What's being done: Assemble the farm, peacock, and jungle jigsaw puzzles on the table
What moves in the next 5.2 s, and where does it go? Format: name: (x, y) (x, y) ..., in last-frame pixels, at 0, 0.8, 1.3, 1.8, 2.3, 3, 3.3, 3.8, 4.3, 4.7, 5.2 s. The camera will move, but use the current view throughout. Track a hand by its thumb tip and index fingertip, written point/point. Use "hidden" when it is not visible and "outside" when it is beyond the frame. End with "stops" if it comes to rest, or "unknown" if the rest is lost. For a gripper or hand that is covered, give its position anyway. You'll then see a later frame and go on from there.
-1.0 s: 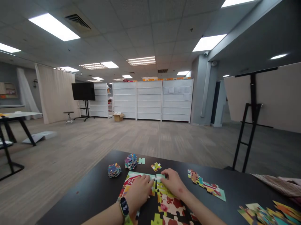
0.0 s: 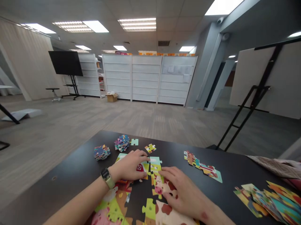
left hand: (146, 176)/(151, 162) (146, 180)/(153, 163) (147, 181)/(154, 165) (146, 179)/(155, 169) (145, 179)/(155, 172) (145, 174)/(157, 165) (144, 180)/(158, 160) (146, 181)/(156, 164) (151, 172)/(154, 166) (152, 171)/(154, 169) (150, 176)/(156, 172)
right hand: (168, 193)/(157, 175) (166, 188)/(161, 190) (162, 189)/(159, 192) unknown

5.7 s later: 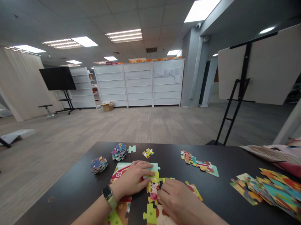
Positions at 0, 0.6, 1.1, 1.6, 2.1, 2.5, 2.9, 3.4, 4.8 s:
cow back puzzle piece: hidden hidden hidden hidden (170, 190) (175, 182) (184, 174) hidden (185, 176)
left hand: (149, 181)/(157, 177) (148, 181)/(156, 176) (146, 182)/(154, 170) (154, 197)/(157, 187) (155, 220)/(156, 191) (155, 218)/(156, 190) (155, 217)/(156, 190) (155, 216)/(156, 189) (163, 186)/(164, 181)
right hand: (159, 200)/(162, 203) (162, 203)/(160, 211) (158, 202)/(161, 207) (159, 203)/(161, 212) (182, 194)/(172, 183) (187, 184)/(178, 183) (189, 175)/(182, 174) (179, 192)/(170, 182) (188, 182)/(181, 173)

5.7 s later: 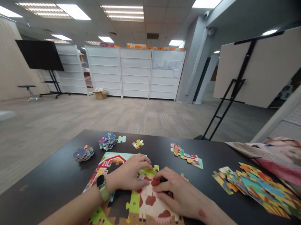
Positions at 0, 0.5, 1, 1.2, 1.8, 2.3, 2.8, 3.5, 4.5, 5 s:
green sheep puzzle piece: (138, 144) (138, 144) (138, 144) (138, 144) (138, 144) (138, 144) (136, 146) (140, 153) (161, 171) (163, 172)
cow rump puzzle piece: (184, 178) (183, 182) (177, 184) (172, 186) (170, 186) stops
left hand: (148, 184)/(154, 174) (152, 189)/(156, 190) (151, 187)/(157, 187) (151, 187)/(157, 187) (150, 187)/(157, 187) (141, 161)/(146, 156) (132, 149)/(135, 145) (142, 154)/(142, 149) (151, 192)/(166, 180) (151, 191)/(164, 180)
right hand: (160, 193)/(154, 196) (185, 193)/(181, 177) (178, 193)/(172, 179) (172, 196)/(171, 189) (170, 195)/(166, 194) (172, 193)/(169, 190) (172, 191)/(169, 190) (168, 172)/(168, 178) (167, 173)/(162, 169) (199, 156)/(192, 151)

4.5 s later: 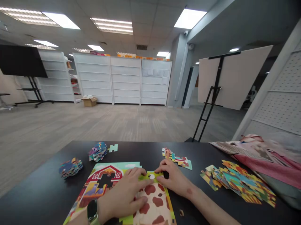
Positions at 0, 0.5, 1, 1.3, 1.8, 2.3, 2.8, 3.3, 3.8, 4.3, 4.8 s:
red barn puzzle piece: (181, 161) (181, 161) (181, 155) (197, 136) (177, 153) (162, 168) (163, 168) (145, 159) (126, 165) (124, 164) (122, 157)
tractor corner puzzle piece: (188, 165) (188, 165) (188, 165) (188, 165) (188, 165) (187, 166) (175, 156) (169, 160) (155, 166) stops
left hand: (144, 200)/(158, 185) (144, 199)/(156, 185) (143, 198)/(156, 185) (142, 198)/(156, 185) (145, 200)/(156, 186) (144, 199)/(156, 186) (164, 175)/(165, 161) (145, 161)/(150, 152) (125, 160)/(126, 156) (122, 157)/(123, 157) (118, 159)/(117, 154)
right hand: (159, 178)/(155, 174) (188, 158)/(181, 153) (184, 158)/(181, 151) (196, 140)/(198, 133) (179, 152)/(178, 147) (187, 172)/(184, 165) (178, 159)/(175, 152) (169, 158)/(167, 152) (156, 164)/(153, 161) (154, 167)/(154, 169) (153, 173)/(154, 169)

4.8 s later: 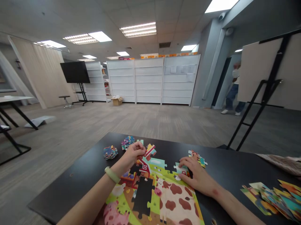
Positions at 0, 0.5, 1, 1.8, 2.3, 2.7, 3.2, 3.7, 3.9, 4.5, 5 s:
pale blue sky puzzle piece: (141, 141) (141, 141) (141, 141) (141, 141) (141, 141) (141, 141) (141, 141) (141, 141) (141, 141) (141, 141) (150, 145)
red barn puzzle piece: (150, 152) (147, 154) (139, 166) (145, 175) (157, 177) stops
tractor corner puzzle piece: (182, 169) (182, 170) (196, 173) stops
teal farmer body puzzle piece: (202, 161) (202, 161) (202, 161) (203, 162) (203, 159) (190, 163) (162, 187) (159, 198) (159, 199) (158, 201) (163, 203)
left hand: (146, 153)/(145, 148) (148, 151)/(145, 148) (138, 165)/(134, 162) (141, 187)/(144, 172) (160, 178)/(158, 173) (158, 172)/(162, 166) (159, 179)/(162, 167) (159, 178)/(162, 167) (159, 178)/(162, 167) (151, 154)/(152, 148) (149, 150)/(153, 145)
right hand: (179, 174)/(180, 170) (181, 174)/(180, 170) (202, 156)/(197, 157) (199, 165)/(199, 160) (204, 166)/(197, 154) (192, 168)/(187, 155) (168, 194)/(163, 188) (166, 203)/(163, 201) (166, 205)/(164, 202) (169, 210)/(166, 209) (174, 219)/(169, 220)

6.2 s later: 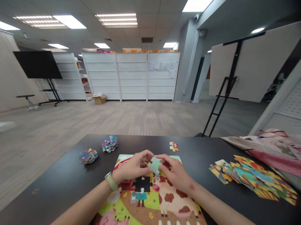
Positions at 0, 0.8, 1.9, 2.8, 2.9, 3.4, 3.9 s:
pale blue sky puzzle piece: (155, 165) (163, 158) stops
farmer head puzzle piece: (174, 146) (172, 145) (148, 181) (144, 180) stops
left hand: (153, 173)/(154, 160) (140, 206)/(154, 164) (147, 177)/(156, 165) (144, 171)/(148, 168) (144, 170)/(148, 168) (144, 179)/(149, 169) (147, 181)/(149, 169)
right hand: (161, 164)/(156, 159) (169, 153)/(165, 150) (156, 181)/(152, 180) (151, 185)/(147, 190) (152, 184)/(148, 190) (153, 191)/(149, 195) (154, 186)/(148, 194)

